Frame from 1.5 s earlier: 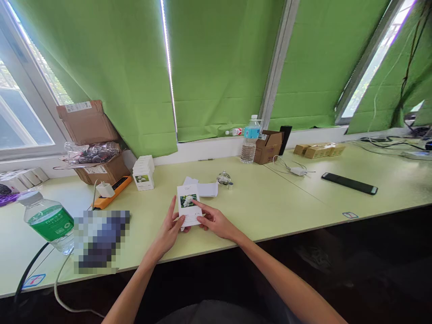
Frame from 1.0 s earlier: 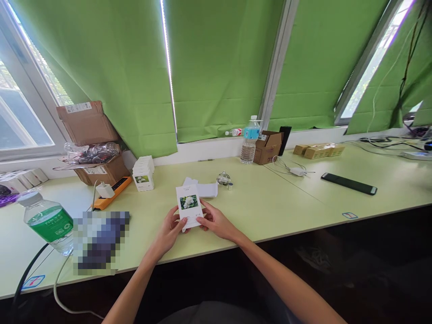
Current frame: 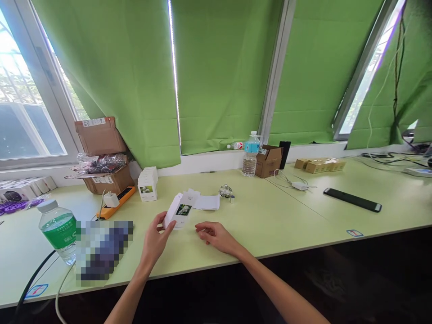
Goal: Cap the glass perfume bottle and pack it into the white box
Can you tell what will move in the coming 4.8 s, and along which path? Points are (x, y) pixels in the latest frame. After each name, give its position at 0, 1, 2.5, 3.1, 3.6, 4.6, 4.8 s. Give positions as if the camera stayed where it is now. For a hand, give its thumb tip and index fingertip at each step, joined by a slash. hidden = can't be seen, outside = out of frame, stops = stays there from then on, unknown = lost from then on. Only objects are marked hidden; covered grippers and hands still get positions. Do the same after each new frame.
white box with flower picture: (178, 212) (156, 211) stops
white cardboard insert: (203, 202) (203, 202) hidden (196, 214) (194, 217) (199, 217) (199, 218)
left hand: (174, 222)/(171, 214) (160, 220)/(154, 211) (191, 239)/(189, 229) (200, 251)/(199, 228) (199, 247)/(193, 230) (190, 237)/(192, 230) (190, 236)/(192, 231)

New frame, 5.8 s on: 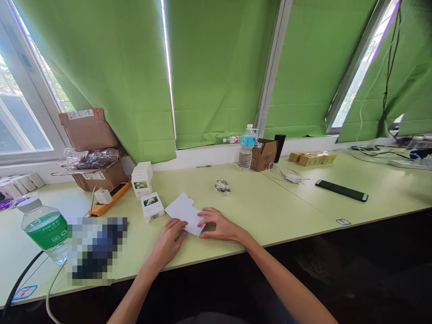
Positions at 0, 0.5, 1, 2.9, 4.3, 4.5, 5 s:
white cardboard insert: (186, 214) (181, 214) (181, 215) (184, 213) (193, 213) stops
right hand: (202, 240)/(199, 229) (198, 235)/(196, 232) (200, 228)/(196, 228) (201, 228)/(197, 225) (201, 232)/(195, 230) stops

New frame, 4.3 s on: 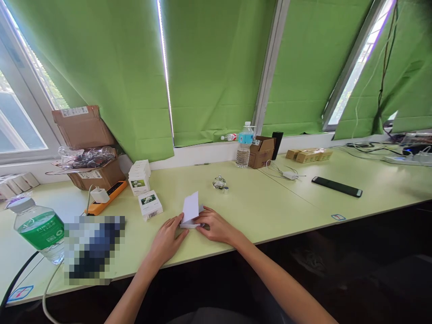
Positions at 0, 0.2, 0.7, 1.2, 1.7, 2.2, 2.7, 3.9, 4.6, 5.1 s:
left hand: (186, 231)/(185, 215) (186, 231)/(187, 215) (187, 232)/(188, 217) (187, 232)/(187, 214) (192, 237)/(190, 211) (191, 237)/(189, 215) (193, 239)/(191, 213) (191, 236)/(188, 214) (188, 231)/(185, 214) (184, 227)/(178, 207)
right hand: (199, 229)/(192, 227) (198, 229)/(193, 229) (199, 230)/(192, 227) (196, 230)/(192, 225) (197, 232)/(191, 227) (196, 231)/(192, 224) (196, 235)/(191, 227) (201, 215)/(197, 212) (200, 219)/(196, 207) (199, 224)/(199, 197)

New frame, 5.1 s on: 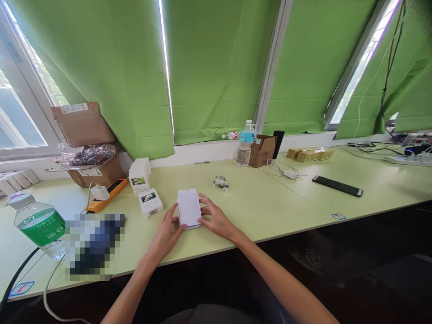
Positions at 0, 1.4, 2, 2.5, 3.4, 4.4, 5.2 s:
white box with flower picture: (151, 203) (151, 203) (150, 200) (152, 204) (165, 211) (166, 212) (171, 210)
white cardboard insert: (190, 209) (216, 194) stops
left hand: (184, 225)/(179, 205) (185, 228)/(186, 216) (166, 215)/(164, 204) (164, 219)/(161, 206) (177, 221)/(173, 214) (168, 221)/(162, 208) (173, 213)/(170, 202)
right hand: (200, 222)/(200, 195) (220, 202)/(220, 196) (217, 200)/(223, 187) (217, 199)/(223, 183) (218, 197)/(225, 181) (219, 196)/(225, 181) (227, 200)/(222, 197)

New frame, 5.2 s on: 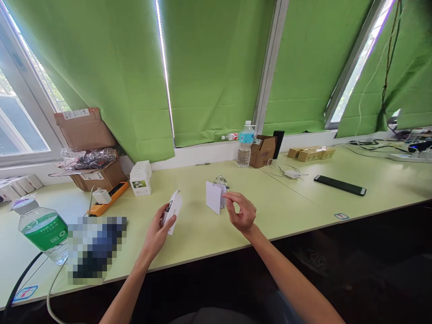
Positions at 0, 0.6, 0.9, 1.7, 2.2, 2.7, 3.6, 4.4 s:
white box with flower picture: (172, 212) (179, 214) (184, 216) (187, 217) stops
left hand: (174, 215)/(170, 205) (173, 216)/(180, 210) (178, 217)/(184, 210) (185, 218)/(188, 213) (186, 221)/(182, 207) (184, 219)/(178, 206) (184, 219)/(183, 209) (185, 220)/(183, 209)
right hand: (228, 202)/(223, 198) (195, 229)/(192, 223) (194, 228)/(195, 229) (195, 226)/(199, 228) (196, 224)/(195, 217) (196, 227)/(199, 218) (211, 205)/(209, 198) (215, 202)/(223, 184)

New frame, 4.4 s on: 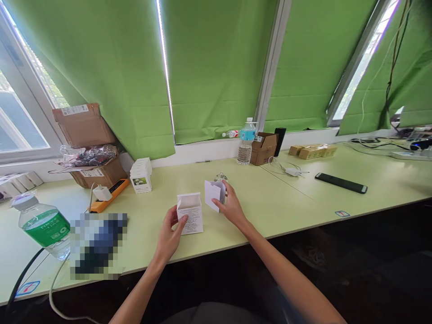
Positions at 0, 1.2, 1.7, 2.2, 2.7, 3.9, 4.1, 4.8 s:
white box with flower picture: (190, 214) (190, 215) (191, 217) (192, 222) (194, 223) (198, 226) stops
right hand: (215, 199)/(224, 181) (214, 203)/(215, 192) (214, 202)/(212, 195) (213, 204)/(210, 198) (213, 203)/(211, 200) stops

